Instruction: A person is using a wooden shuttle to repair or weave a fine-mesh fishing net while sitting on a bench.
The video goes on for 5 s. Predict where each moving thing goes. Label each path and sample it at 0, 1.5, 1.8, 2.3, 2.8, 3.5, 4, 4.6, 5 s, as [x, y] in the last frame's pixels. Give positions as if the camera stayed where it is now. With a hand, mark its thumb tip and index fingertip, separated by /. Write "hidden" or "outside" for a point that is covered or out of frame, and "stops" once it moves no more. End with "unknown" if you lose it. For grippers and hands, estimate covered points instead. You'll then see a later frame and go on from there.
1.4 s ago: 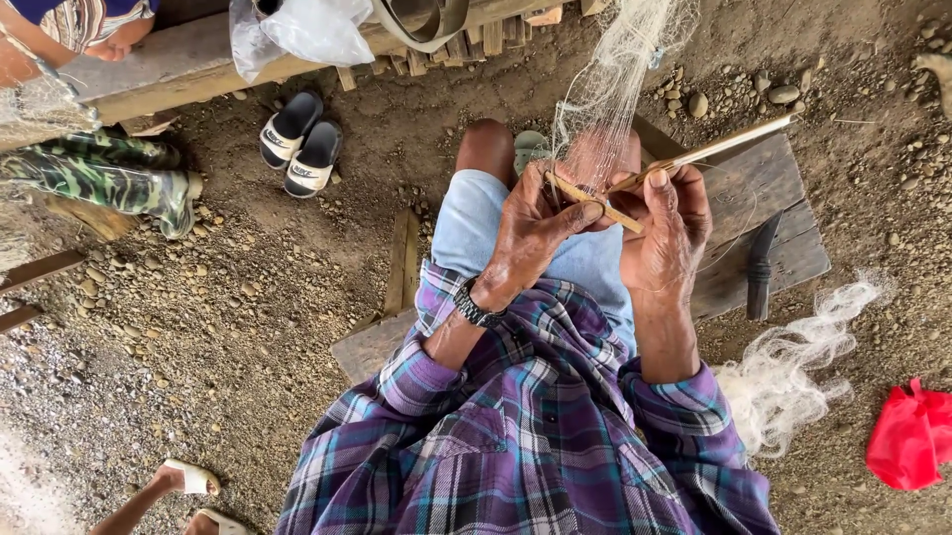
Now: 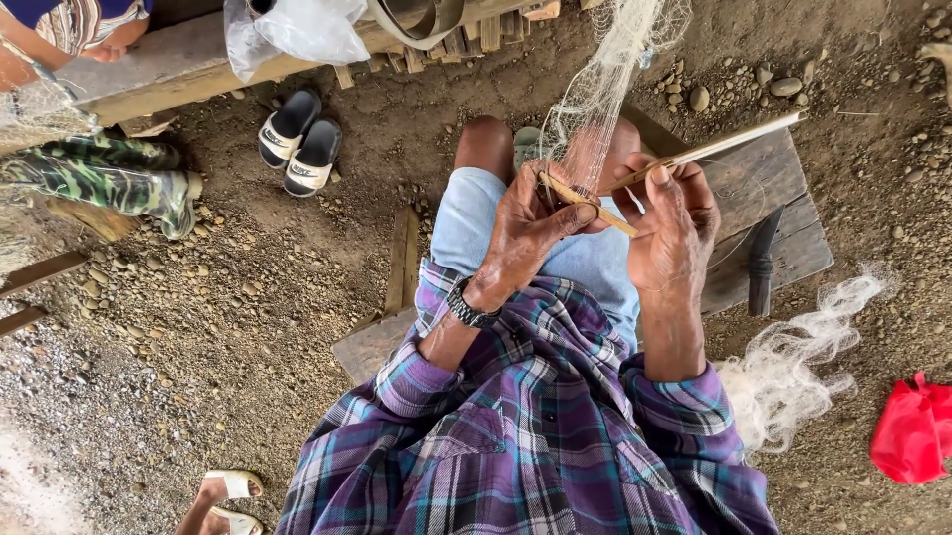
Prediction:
long wooden netting shuttle wound with white line: [708, 150] [675, 146] [659, 148] [619, 151] [603, 177] [624, 372] [636, 376] [638, 380] [640, 383]
short flat wooden gauge stick: [591, 205] [589, 203] [590, 203] [588, 196] [593, 191] [608, 205] [644, 222] [643, 214] [655, 222]
white fine-mesh fishing net: [602, 89] [595, 91] [597, 92] [607, 92] [595, 83] [607, 92] [659, 105] [655, 100] [663, 85]
left hand: [594, 210]/[578, 185] [593, 206]/[575, 182] [594, 207]/[576, 184] [601, 206]/[581, 169] [588, 191]/[565, 161] [609, 202]/[581, 192] [642, 224]/[600, 163] [632, 213]/[606, 193] [619, 221]/[636, 226]
right hand: [659, 166]/[659, 166] [648, 163]/[640, 164] [640, 169]/[633, 171] [599, 205]/[606, 207] [611, 234]/[631, 198] [633, 395]/[632, 389] [641, 391]/[639, 390] [646, 395]/[641, 395] [647, 390]/[643, 385]

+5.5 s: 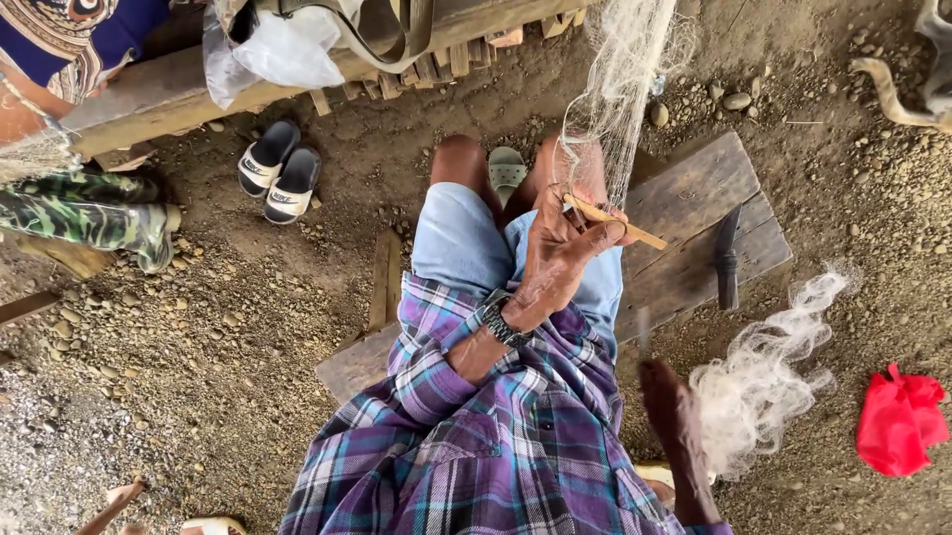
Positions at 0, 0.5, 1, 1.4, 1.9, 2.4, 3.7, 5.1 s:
long wooden netting shuttle wound with white line: [646, 349] [766, 192] [609, 127] [605, 153] [623, 134] [617, 141] [584, 140] [621, 117]
short flat wooden gauge stick: [616, 223] [584, 212] [519, 200] [533, 199] [526, 198] [530, 197] [532, 199] [607, 182]
white fine-mesh fishing net: [617, 92] [576, 93] [523, 90] [532, 93] [528, 94] [534, 96] [534, 97] [595, 78]
left hand: [616, 229]/[578, 160] [584, 214]/[561, 191] [530, 202]/[507, 176] [531, 210]/[508, 184] [527, 185]/[492, 156] [526, 192]/[479, 154] [539, 196]/[502, 161] [609, 197]/[586, 174]
right hand: [648, 370]/[645, 368] [689, 224]/[680, 206] [568, 167]/[569, 174] [596, 167]/[590, 169] [579, 165]/[580, 166] [589, 159]/[586, 163] [582, 157]/[575, 165] [621, 188]/[650, 181]

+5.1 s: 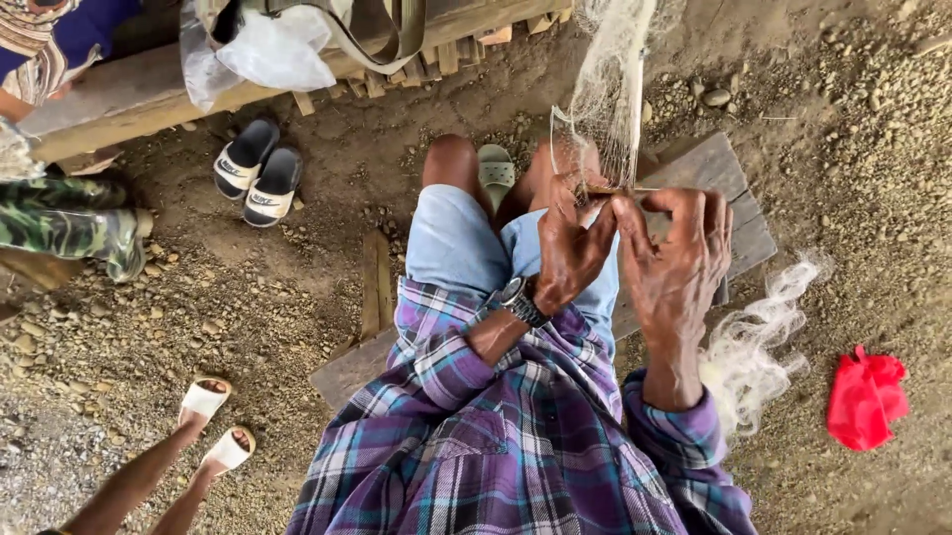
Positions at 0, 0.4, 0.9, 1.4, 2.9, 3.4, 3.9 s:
left hand: [618, 205]/[596, 182] [621, 205]/[590, 187] [578, 199]/[552, 186] [602, 212]/[555, 155] [607, 214]/[564, 169] [620, 218]/[584, 179] [621, 211]/[587, 172]
right hand: [635, 198]/[663, 190] [638, 212]/[681, 208] [683, 202]/[677, 205] [791, 207]/[795, 193] [678, 249]/[667, 239] [660, 257]/[659, 244] [553, 331]/[554, 300]

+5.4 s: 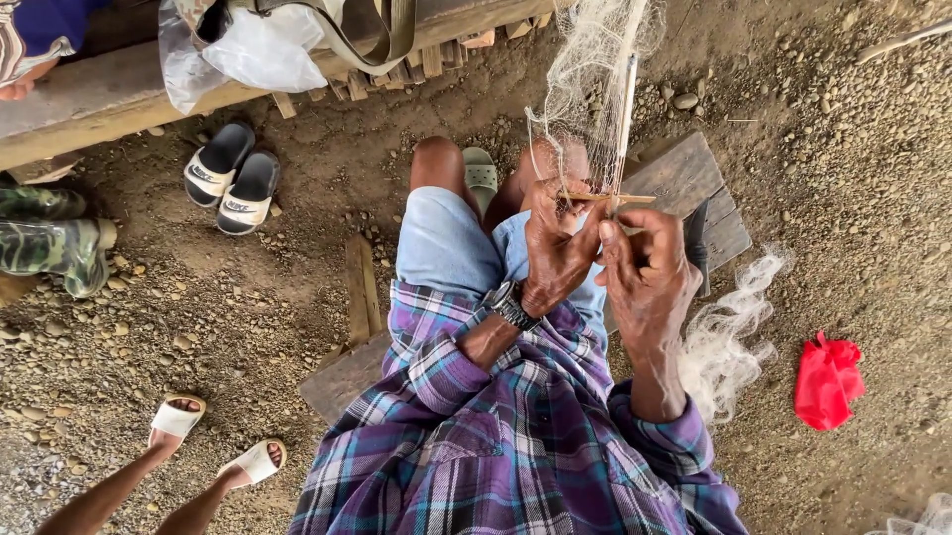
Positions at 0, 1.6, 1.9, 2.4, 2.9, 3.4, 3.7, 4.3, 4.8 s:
long wooden netting shuttle wound with white line: [625, 131] [648, 329] [713, 361] [693, 237] [721, 216] [720, 240] [711, 248] [694, 244] [729, 281]
short flat wooden gauge stick: [610, 198] [594, 198] [600, 208] [595, 202] [599, 201] [604, 211] [603, 217] [598, 211] [576, 203]
white fine-mesh fishing net: [592, 86] [579, 92] [589, 97] [595, 96] [591, 94] [605, 100] [609, 109] [603, 104] [577, 99]
left hand: [611, 210]/[576, 183] [568, 223]/[534, 160] [592, 215]/[545, 148] [613, 213]/[563, 158] [612, 215]/[587, 185] [622, 217]/[601, 194] [594, 224]/[582, 200] [598, 218]/[586, 197] [589, 212]/[563, 195]
right hand: [609, 230]/[627, 224] [663, 379]/[653, 359] [712, 387]/[687, 366] [611, 242]/[623, 219] [648, 224]/[640, 222] [647, 234]/[635, 240] [643, 239]/[629, 246] [632, 236]/[619, 243] [648, 283]/[643, 277]

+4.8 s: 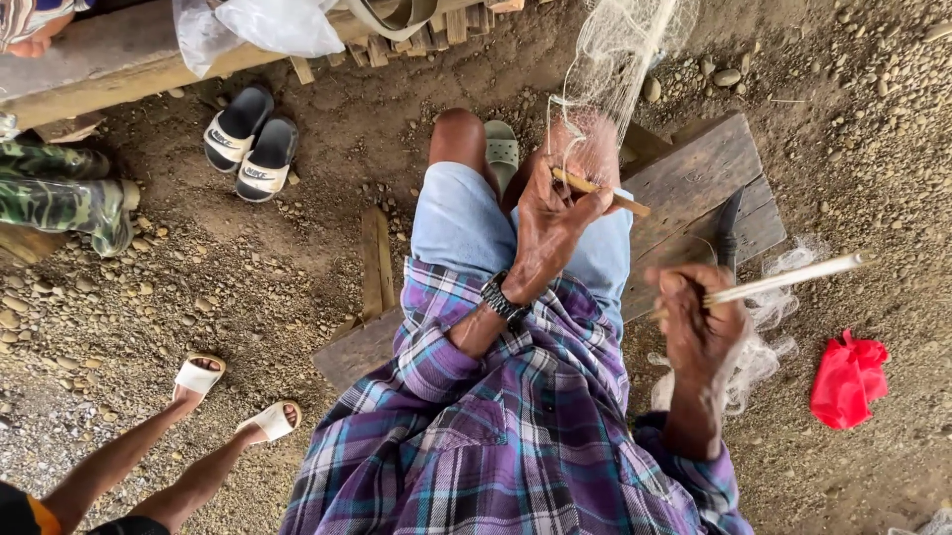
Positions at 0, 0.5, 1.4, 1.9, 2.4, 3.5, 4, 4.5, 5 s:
long wooden netting shuttle wound with white line: [762, 285] [817, 415] [640, 375] [655, 375] [653, 357] [587, 389] stops
short flat wooden gauge stick: [601, 192] [597, 186] [660, 217] [659, 210] [648, 205] [633, 245] [602, 241] [777, 222] hidden
white fine-mesh fishing net: [610, 77] [600, 80] [667, 96] [663, 98] [669, 58] [661, 110] [627, 99] [606, 49] [627, 62]
left hand: [615, 203]/[587, 182] [603, 184]/[581, 164] [659, 220]/[636, 197] [621, 220]/[656, 202] [648, 217]/[648, 189] [645, 250]/[627, 229] [619, 249]/[589, 219] [547, 220]/[544, 181] [547, 232]/[538, 224]
right hand: [672, 281]/[667, 274] [746, 422]/[726, 405] [634, 386]/[626, 398] [642, 391]/[633, 405] [651, 369]/[635, 380] [683, 277]/[682, 253] [654, 265]/[651, 247] [786, 268]/[790, 256] [654, 278]/[655, 263]

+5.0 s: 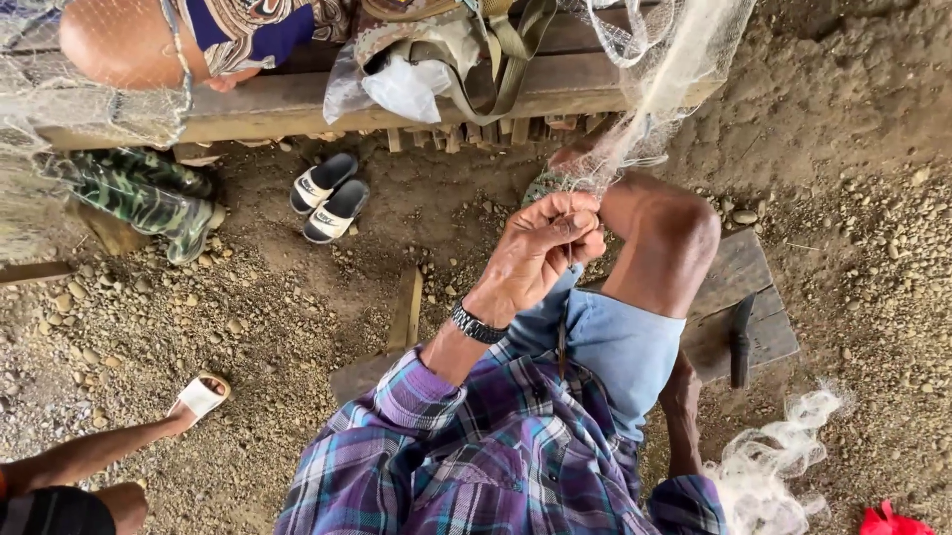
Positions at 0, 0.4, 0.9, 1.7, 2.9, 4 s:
long wooden netting shuttle wound with white line: [562, 349] [562, 349] [566, 307] [571, 282] hidden hidden
white fine-mesh fishing net: [654, 107] [646, 111] [626, 118] [593, 99] [584, 103] [620, 119]
left hand: [586, 223]/[579, 218] [585, 222]/[578, 225] [562, 202]/[563, 203] [523, 184]/[529, 182] [509, 176]/[513, 178] [575, 202]/[582, 202]
right hand: [669, 361]/[670, 349] [734, 364]/[727, 355] [543, 349]/[535, 336] [542, 336]/[535, 319] [529, 337]/[517, 326] [632, 482]/[611, 478]

